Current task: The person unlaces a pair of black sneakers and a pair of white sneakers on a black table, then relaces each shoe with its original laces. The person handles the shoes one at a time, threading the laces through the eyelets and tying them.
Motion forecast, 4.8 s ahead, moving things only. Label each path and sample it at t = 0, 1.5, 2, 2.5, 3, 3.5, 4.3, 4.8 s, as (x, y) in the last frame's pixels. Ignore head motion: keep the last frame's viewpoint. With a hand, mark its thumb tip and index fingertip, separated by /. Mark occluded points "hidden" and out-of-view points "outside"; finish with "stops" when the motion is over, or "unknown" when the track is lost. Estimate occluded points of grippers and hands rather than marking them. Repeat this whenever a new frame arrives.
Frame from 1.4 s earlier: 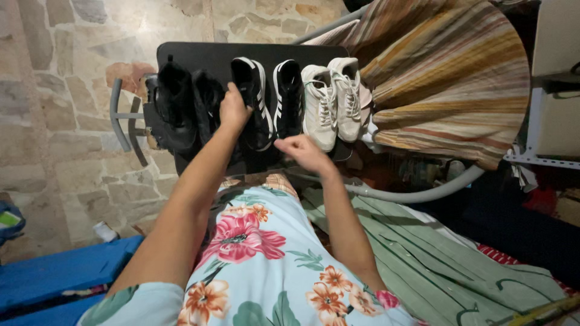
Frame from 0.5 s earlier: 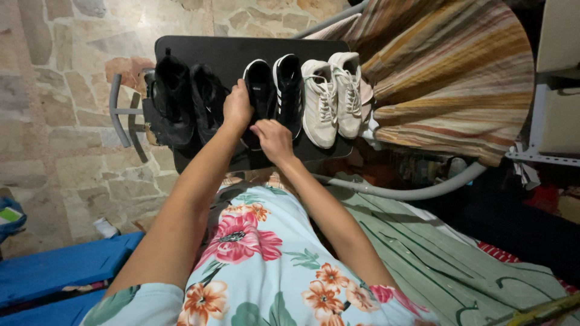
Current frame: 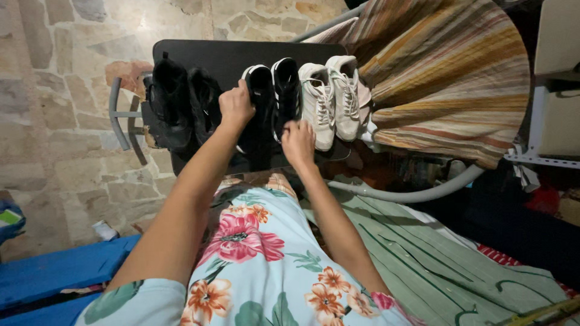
black shoelace: (274, 129) (249, 126) (263, 117) (252, 117) (253, 118) (257, 137) (270, 91) (292, 15)
left hand: (249, 101)/(242, 89) (243, 104)/(236, 92) (249, 103)/(235, 88) (252, 125)/(250, 124) (253, 129)/(252, 118) (260, 143)/(252, 139) (322, 74)/(308, 103) outside/(287, 10)
right hand: (283, 130)/(286, 126) (250, 125)/(250, 122) (282, 118)/(283, 105) (254, 115)/(270, 96) (253, 115)/(271, 103) (257, 115)/(273, 100) (246, 104)/(260, 93) (263, 137)/(253, 107)

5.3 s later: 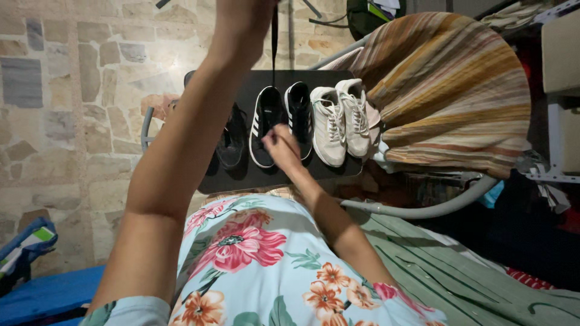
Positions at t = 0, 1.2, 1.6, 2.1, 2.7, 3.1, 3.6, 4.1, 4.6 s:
black sneaker with white stripes: (266, 127) (267, 125) (268, 124) (274, 131) (274, 131) (274, 131) (274, 131) (274, 129) (277, 121)
black shoelace: (275, 45) (263, 107) (257, 83) (270, 84) (333, 84) (314, 102) (313, 70) (287, 105) hidden
left hand: outside/(282, 2) (266, 148)/(252, 143) (267, 150)/(252, 140) (263, 134)/(235, 98) (313, 74)/(299, 89) (339, 75)/(332, 73) (283, 76)/(281, 87) (275, 157)/(263, 146) (287, 161)/(276, 137)
right hand: (265, 137)/(272, 137) (263, 140)/(267, 151) (268, 132)/(274, 142) (281, 108)/(295, 115) (364, 97)/(365, 112) (300, 116)/(325, 71) (335, 80)/(327, 68) (281, 103)/(288, 101) (270, 135)/(291, 119)

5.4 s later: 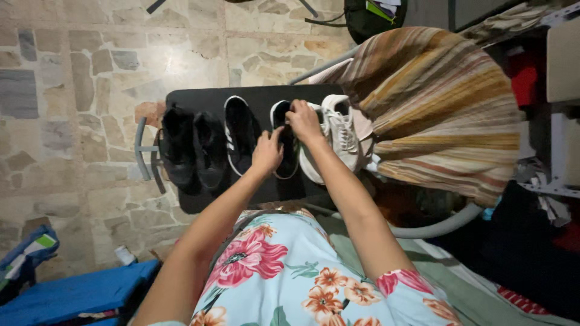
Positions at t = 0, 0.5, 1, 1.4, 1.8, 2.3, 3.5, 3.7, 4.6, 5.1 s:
black sneaker with white stripes: (285, 140) (276, 138) (278, 137) (273, 138) (272, 145) stops
black shoelace: (286, 129) (274, 123) (278, 120) (277, 86) (273, 135) (292, 124) (275, 134) (279, 134) (273, 138) (269, 147)
left hand: (282, 146)/(282, 127) (274, 132)/(269, 118) (273, 133)/(268, 117) (274, 135)/(268, 126) (270, 138)/(266, 131) (251, 110)/(253, 113) (270, 143)/(269, 141) (271, 138)/(269, 141) (277, 141)/(267, 144) (268, 162)/(269, 166)
right hand: (288, 121)/(287, 118) (275, 114)/(275, 116) (268, 110)/(269, 111) (290, 107)/(289, 102) (271, 140)/(276, 129) (320, 92)/(321, 93) (275, 150)/(281, 133) (275, 157)/(284, 136) (275, 155)/(284, 133) (272, 151)/(284, 135)

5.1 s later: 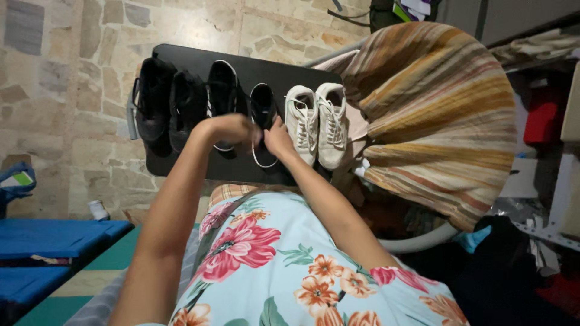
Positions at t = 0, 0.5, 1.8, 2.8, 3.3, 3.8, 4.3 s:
black shoelace: (259, 122) (258, 118) (259, 134) (292, 106) (278, 112) (264, 122) (265, 121)
left hand: (256, 138)/(256, 143) (252, 120)/(256, 114) (249, 114)/(250, 113) (249, 122)/(255, 119) (265, 127)/(260, 124) (258, 126)/(259, 120) (262, 124)/(259, 125)
right hand: (265, 130)/(280, 116) (259, 124)/(261, 120) (261, 141)/(261, 149) (297, 126)/(299, 117) (262, 139)/(274, 128) (258, 138)/(275, 125) (258, 138)/(276, 121)

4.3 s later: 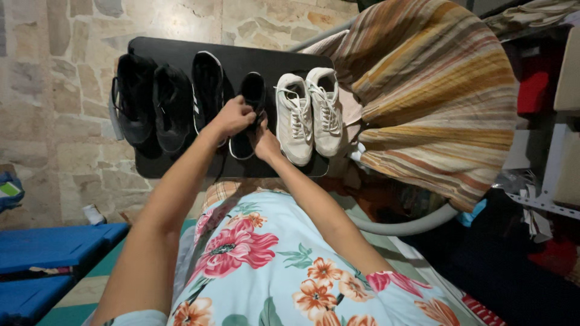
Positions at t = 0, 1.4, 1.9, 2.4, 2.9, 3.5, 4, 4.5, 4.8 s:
black shoelace: (256, 114) (265, 126) (281, 162) (245, 124) (249, 137) (245, 119) (245, 133) (252, 135) (245, 139)
left hand: (254, 117)/(251, 118) (267, 135)/(269, 136) (260, 160)/(264, 155) (245, 127)/(237, 114) (251, 149)/(249, 150) (241, 106)/(242, 97) (238, 102)/(242, 96) (240, 105)/(242, 103) (241, 105)/(243, 104)
right hand: (250, 132)/(269, 112) (253, 132)/(264, 120) (254, 126)/(272, 109) (249, 114)/(256, 116) (243, 117)/(249, 110) (246, 116)/(248, 111) (244, 127)/(247, 131) (256, 129)/(261, 142) (250, 143)/(246, 148)

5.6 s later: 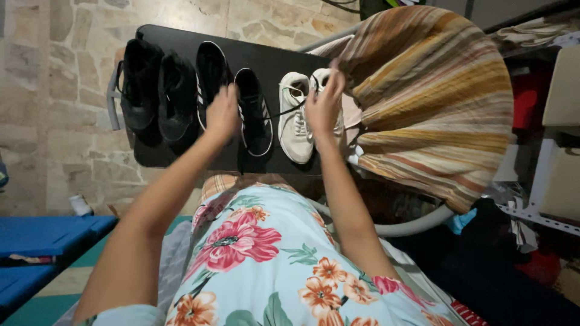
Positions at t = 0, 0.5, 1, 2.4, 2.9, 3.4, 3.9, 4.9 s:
black shoelace: (288, 110) (260, 116) (275, 89) (279, 107) (273, 100) (267, 113) (270, 98) (257, 130)
left hand: (233, 111)/(232, 92) (247, 122)/(254, 107) (247, 119)/(249, 115) (265, 117)/(266, 123) (245, 117)/(248, 127) (253, 139)/(254, 143) (250, 132)/(253, 101) (250, 133)/(241, 96)
right hand: (311, 92)/(328, 72) (253, 127)/(262, 127) (294, 101)/(299, 92) (262, 126)/(268, 120) (264, 125)/(273, 114) (263, 122)/(273, 110) (254, 118)/(256, 115) (269, 124)/(269, 135)

